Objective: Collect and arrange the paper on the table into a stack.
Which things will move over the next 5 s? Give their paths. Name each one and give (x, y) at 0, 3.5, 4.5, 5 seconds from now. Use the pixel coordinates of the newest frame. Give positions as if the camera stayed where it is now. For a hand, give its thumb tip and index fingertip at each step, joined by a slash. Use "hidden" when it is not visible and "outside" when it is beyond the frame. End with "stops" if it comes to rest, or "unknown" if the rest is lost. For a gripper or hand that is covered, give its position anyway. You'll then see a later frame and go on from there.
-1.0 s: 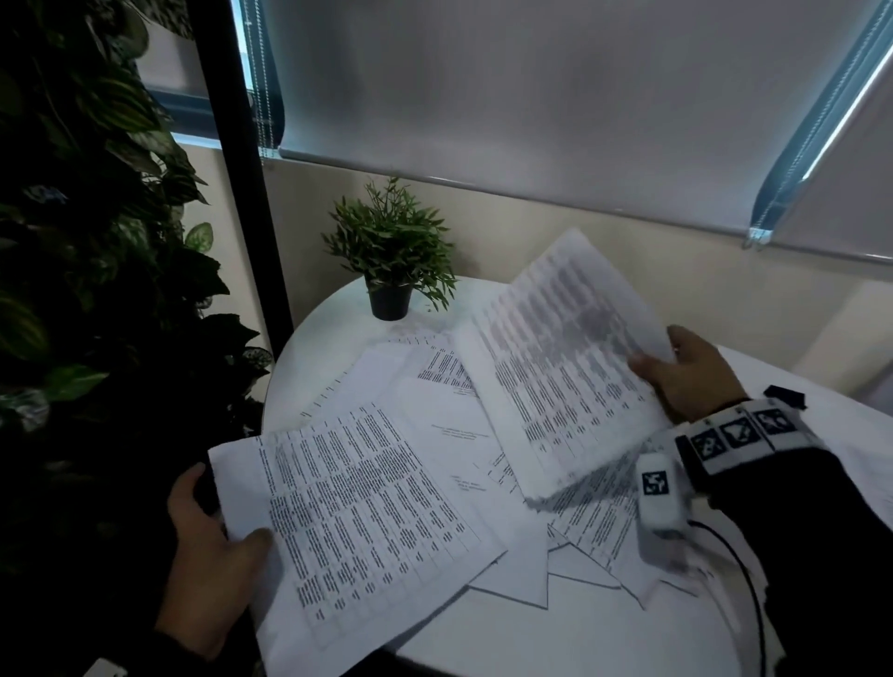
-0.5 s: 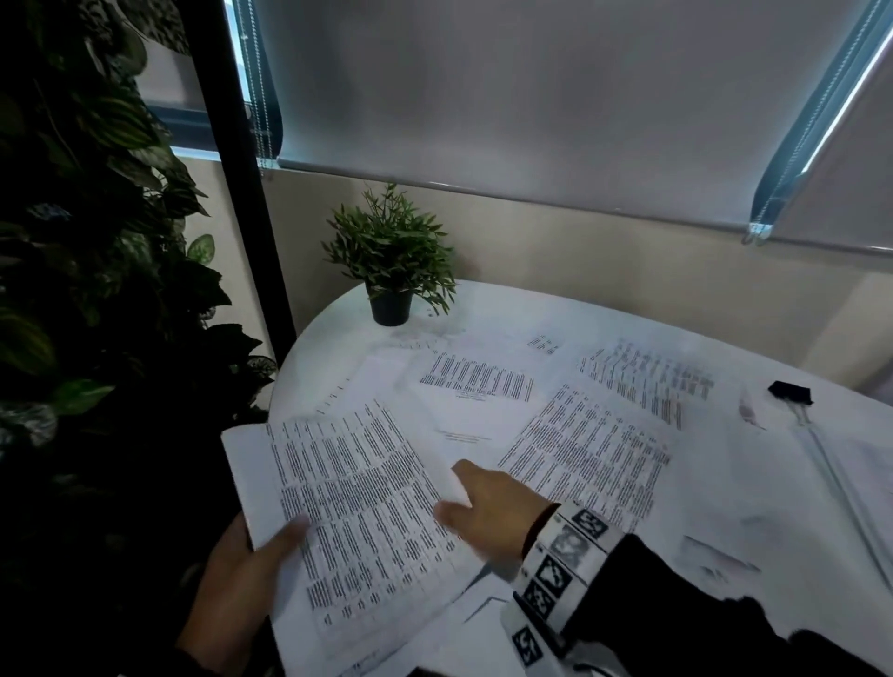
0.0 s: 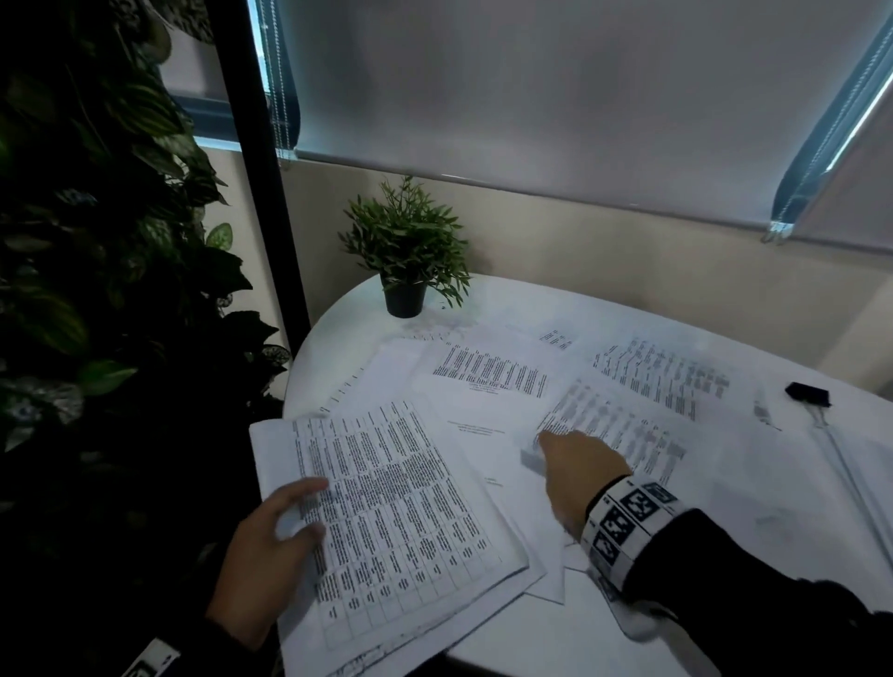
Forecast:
printed table sheet: (614, 440) outside hidden hidden
title page with sparse text: (484, 449) (484, 449) (373, 506) (350, 516)
printed table sheet: (491, 373) (491, 373) (485, 409) (539, 367)

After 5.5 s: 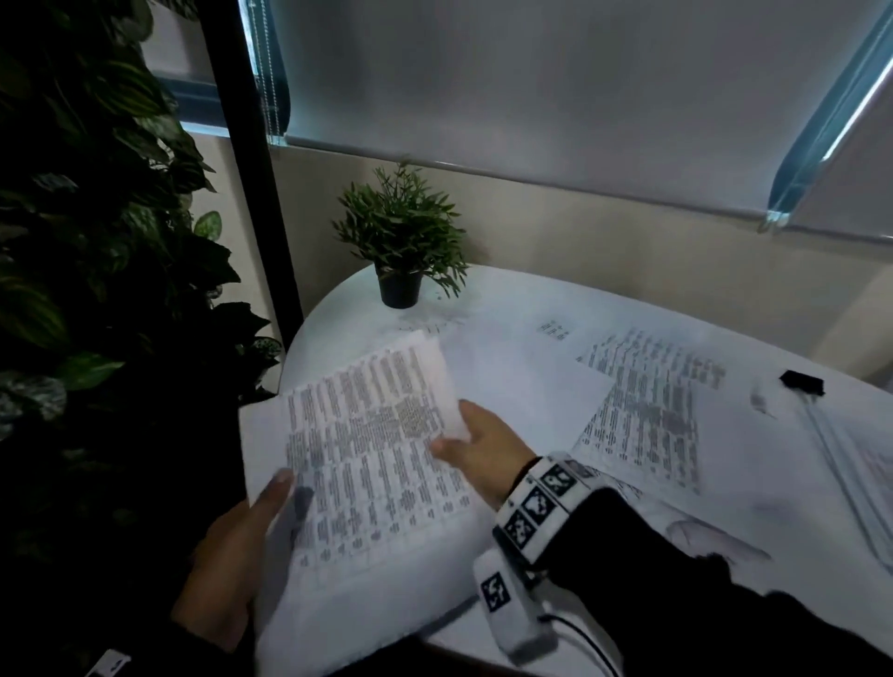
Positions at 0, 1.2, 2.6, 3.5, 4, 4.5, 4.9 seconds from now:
printed table sheet: (370, 461) hidden outside hidden hidden hidden hidden
sheet marked TASK LIST in blue: (523, 384) (523, 384) (523, 384) (487, 372) (294, 489) (307, 496) (318, 498)
printed sheet with blank back: hidden (416, 423) (416, 423) (416, 423) (416, 423) (416, 423) (436, 410)

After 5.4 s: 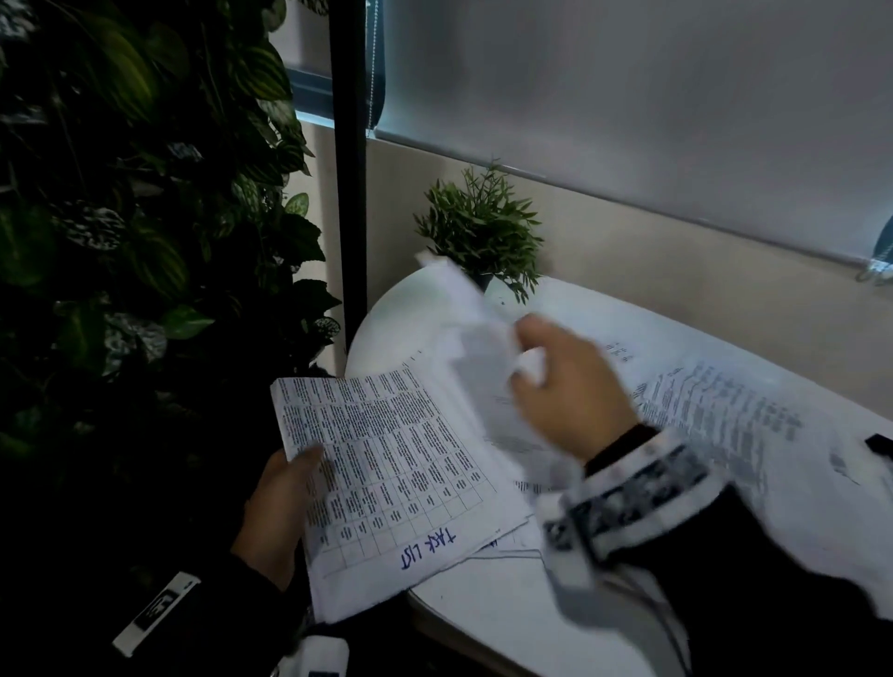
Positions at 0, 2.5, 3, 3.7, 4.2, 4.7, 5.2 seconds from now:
printed sheet with blank back: (488, 366) hidden outside stops
bunch of title pages: hidden (507, 403) (507, 403) (596, 356) (501, 394) (421, 486) (429, 488)
printed table sheet: hidden (499, 482) (499, 482) (499, 482) (499, 482) (499, 482) (525, 408)

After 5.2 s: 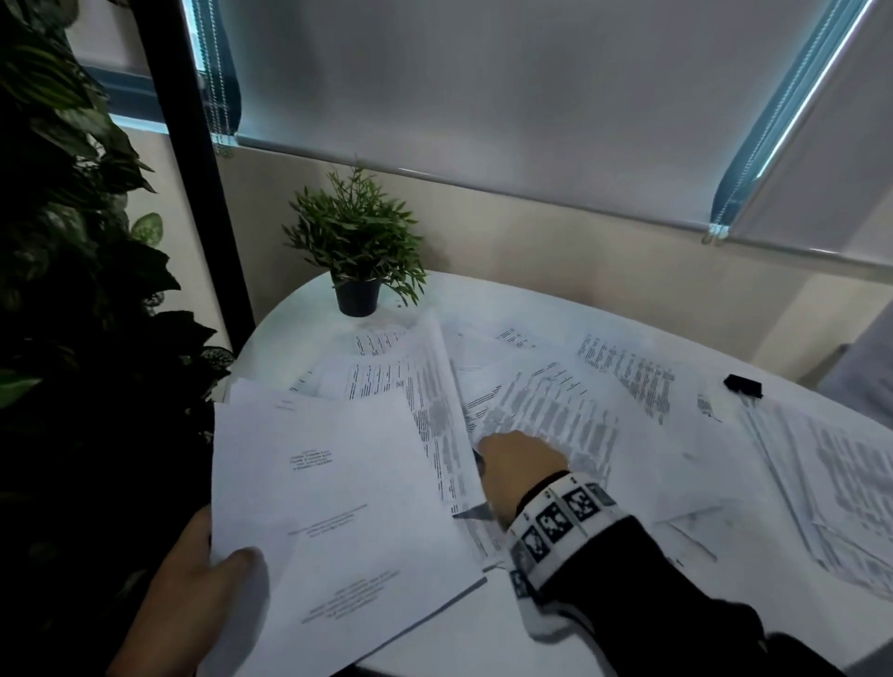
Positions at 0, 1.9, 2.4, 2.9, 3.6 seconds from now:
printed table sheet: (426, 412) (323, 527) hidden hidden hidden
printed table sheet: (555, 422) (555, 422) hidden hidden (349, 508)
right hand: (493, 463)/(488, 465) (391, 471)/(392, 442) unknown

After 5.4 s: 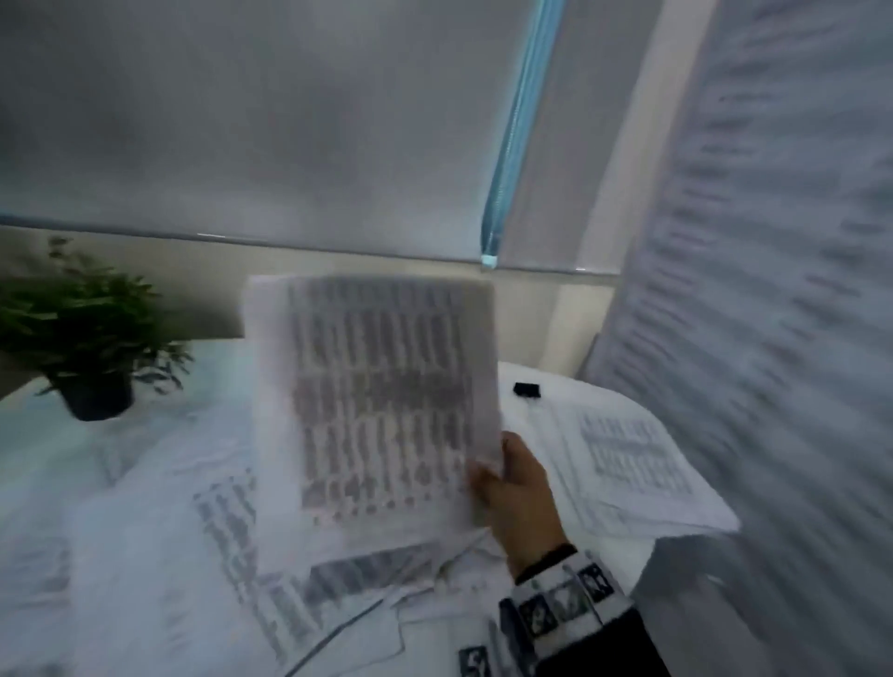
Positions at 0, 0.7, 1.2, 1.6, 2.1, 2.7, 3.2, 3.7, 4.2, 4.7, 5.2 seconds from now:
printed table sheet: (265, 586) (265, 586) (323, 484) (347, 442) outside outside outside outside outside hidden hidden
sheet with text paragraphs: hidden hidden (19, 646) (19, 646) (19, 646) (203, 456) outside outside outside hidden hidden
printed table sheet with blank back: hidden hidden hidden hidden (227, 553) (227, 553) (227, 553) (321, 484) (173, 378) outside outside

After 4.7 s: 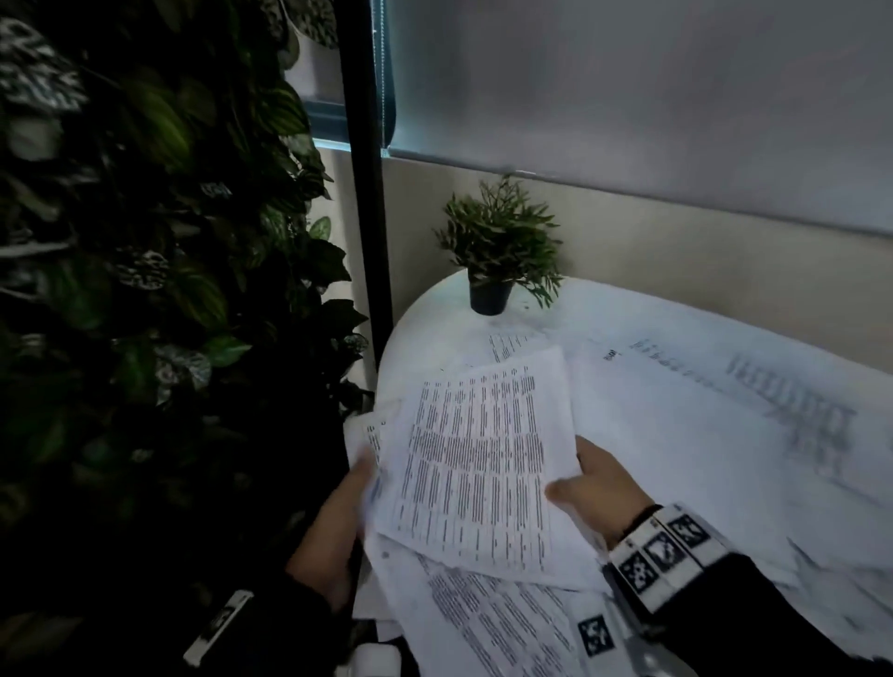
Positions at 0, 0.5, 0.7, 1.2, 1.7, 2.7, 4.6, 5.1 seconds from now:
printed table sheet with blank back: (477, 461) (504, 425) (533, 412) (523, 477) (499, 480) (505, 429) outside outside
left hand: (375, 446)/(416, 454) (429, 482)/(425, 463) (399, 457)/(422, 450) (390, 451)/(420, 460) (440, 478)/(393, 398) (472, 441)/(441, 403) unknown
right hand: (552, 494)/(530, 451) (591, 447)/(590, 425) (611, 453)/(614, 439) (613, 489)/(589, 458) (568, 490)/(584, 438) (626, 479)/(627, 437) unknown

